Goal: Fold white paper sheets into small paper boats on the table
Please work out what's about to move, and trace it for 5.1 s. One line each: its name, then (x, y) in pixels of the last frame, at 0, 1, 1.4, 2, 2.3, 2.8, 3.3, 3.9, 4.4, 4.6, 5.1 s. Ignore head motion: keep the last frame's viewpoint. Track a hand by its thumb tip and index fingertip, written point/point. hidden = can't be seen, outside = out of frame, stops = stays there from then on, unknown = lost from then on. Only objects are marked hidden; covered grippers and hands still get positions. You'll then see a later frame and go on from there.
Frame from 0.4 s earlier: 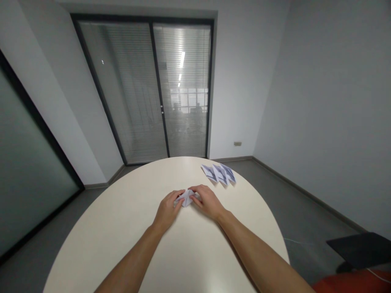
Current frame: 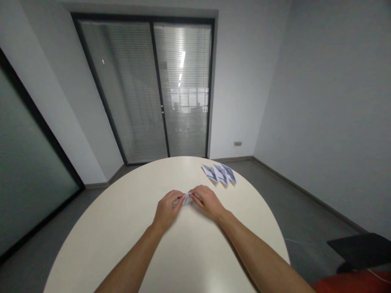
white paper boat sheet: (186, 199) (185, 201) (184, 194) (183, 191) (183, 192) (186, 193) (187, 199) (185, 200) (188, 186) (195, 178) (195, 175)
left hand: (184, 197)/(185, 199) (181, 196)/(183, 196) (172, 191)/(173, 190) (165, 189)/(165, 188) (167, 189)/(167, 189) (172, 192)/(174, 187) (183, 201)/(188, 199) (179, 202)/(184, 202) (171, 200)/(168, 187) (172, 200)/(170, 189) (172, 200)/(170, 190)
right hand: (191, 196)/(188, 195) (193, 194)/(191, 195) (198, 190)/(196, 189) (201, 191)/(196, 184) (201, 194)/(195, 189) (192, 200)/(189, 189) (192, 200)/(190, 200) (195, 202)/(185, 201) (204, 194)/(191, 185) (206, 190)/(195, 182) (200, 182)/(196, 181)

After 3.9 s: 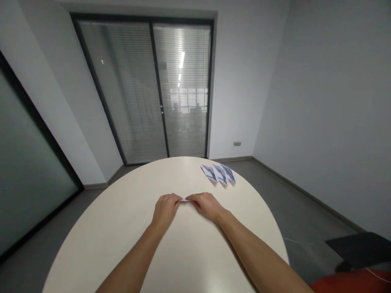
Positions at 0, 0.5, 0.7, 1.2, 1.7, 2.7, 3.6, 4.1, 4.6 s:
white paper boat sheet: (185, 200) (188, 186) (194, 178) (195, 175) (198, 173) (199, 173) (199, 173) (196, 173) (174, 185)
left hand: (179, 202)/(183, 202) (171, 200)/(167, 187) (172, 200)/(169, 189) (172, 200)/(169, 190) (172, 200)/(170, 190) (181, 207)/(180, 194) (182, 202)/(181, 190) (181, 201)/(180, 190) (170, 183)/(168, 179)
right hand: (194, 202)/(185, 201) (203, 194)/(190, 185) (206, 189)/(195, 182) (200, 182)/(196, 181) (201, 181)/(199, 176) (185, 203)/(186, 191) (198, 184)/(203, 174) (201, 179)/(200, 178) (187, 190)/(181, 182)

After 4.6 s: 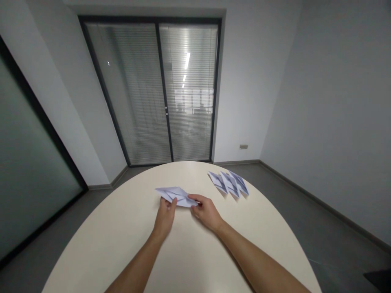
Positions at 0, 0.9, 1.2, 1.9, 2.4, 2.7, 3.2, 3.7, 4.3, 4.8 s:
white paper boat sheet: (178, 197) (181, 201) (182, 203) (183, 199) (189, 201) (189, 199) (191, 203) (189, 201) (191, 202) (188, 206)
left hand: (175, 198)/(172, 192) (170, 196)/(170, 197) (172, 197)/(172, 196) (166, 195)/(169, 195) (177, 203)/(178, 196) (173, 205)/(178, 204) (176, 212)/(185, 211) (176, 210)/(181, 210) (173, 202)/(170, 194) (167, 198)/(168, 197)
right hand: (194, 207)/(187, 196) (197, 202)/(192, 200) (199, 205)/(193, 202) (201, 192)/(201, 194) (207, 185)/(209, 188) (205, 188)/(204, 194) (207, 204)/(197, 197) (200, 195)/(200, 198) (209, 184)/(208, 187) (203, 194)/(199, 189)

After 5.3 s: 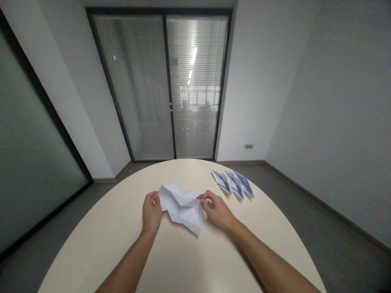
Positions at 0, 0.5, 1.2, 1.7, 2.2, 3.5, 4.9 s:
white paper boat sheet: (183, 208) (181, 201) (177, 202) (181, 202) (170, 203) (175, 221) (175, 221)
white paper boat sheet: (221, 182) (221, 182) (221, 182) (221, 182) (221, 182) (176, 201) (179, 199)
left hand: (158, 195)/(158, 193) (157, 205)/(158, 197) (185, 216)/(181, 197) (177, 209)/(177, 197) (181, 218)/(184, 206) (166, 192)/(168, 193) (174, 202)/(166, 188)
right hand: (201, 200)/(201, 201) (199, 208)/(198, 202) (201, 200)/(198, 200) (213, 195)/(205, 193) (220, 196)/(217, 187) (196, 208)/(190, 205) (194, 206)/(188, 197)

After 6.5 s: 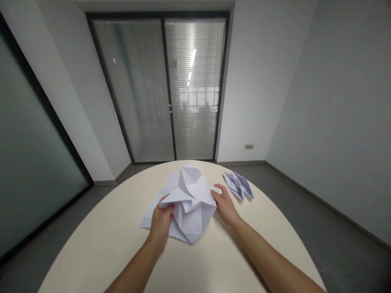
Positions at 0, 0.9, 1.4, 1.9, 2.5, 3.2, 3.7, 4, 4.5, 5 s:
white paper boat sheet: (190, 203) (189, 204) (191, 203) (195, 205) (192, 213) (187, 224) (191, 207) (179, 201) (177, 206) (157, 201)
white paper boat sheet: (233, 186) (233, 186) (233, 186) (233, 186) (233, 186) (233, 186) (233, 186) (233, 186) (229, 184) (184, 202)
left hand: (175, 205)/(173, 196) (175, 203)/(173, 193) (182, 205)/(180, 195) (187, 209)/(186, 200) (186, 204)/(187, 202) (171, 199)/(180, 193) (166, 200)/(166, 197) (162, 204)/(157, 193) (173, 207)/(167, 188) (182, 204)/(166, 190)
right hand: (211, 189)/(212, 188) (204, 198)/(205, 200) (202, 197)/(201, 199) (201, 196)/(200, 193) (201, 195)/(204, 177) (202, 212)/(196, 201) (226, 183)/(223, 178) (230, 190)/(226, 183) (234, 189)/(231, 187) (196, 210)/(190, 196)

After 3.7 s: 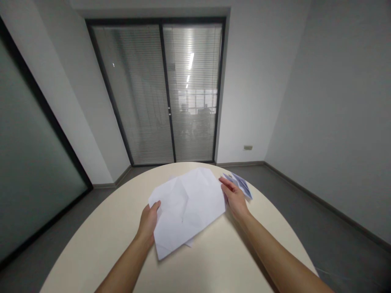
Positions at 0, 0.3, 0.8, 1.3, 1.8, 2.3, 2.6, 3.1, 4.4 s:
white paper boat sheet: (186, 208) (175, 201) (172, 206) (152, 202) stops
white paper boat sheet: (232, 181) (232, 181) (222, 184) (175, 201) (174, 200) (170, 199) (170, 199) (174, 202) (181, 204)
left hand: (162, 201)/(163, 198) (159, 205)/(154, 194) (169, 208)/(164, 189) (177, 205)/(163, 191) (164, 200)/(154, 196) (177, 200)/(168, 197) (183, 208)/(168, 194) unknown
right hand: (220, 184)/(218, 179) (225, 190)/(221, 184) (229, 190)/(227, 188) (191, 210)/(185, 197) (196, 199)/(195, 201) (189, 214)/(188, 219) (186, 211)/(181, 205) (191, 204)/(187, 195) (193, 201)/(194, 195)

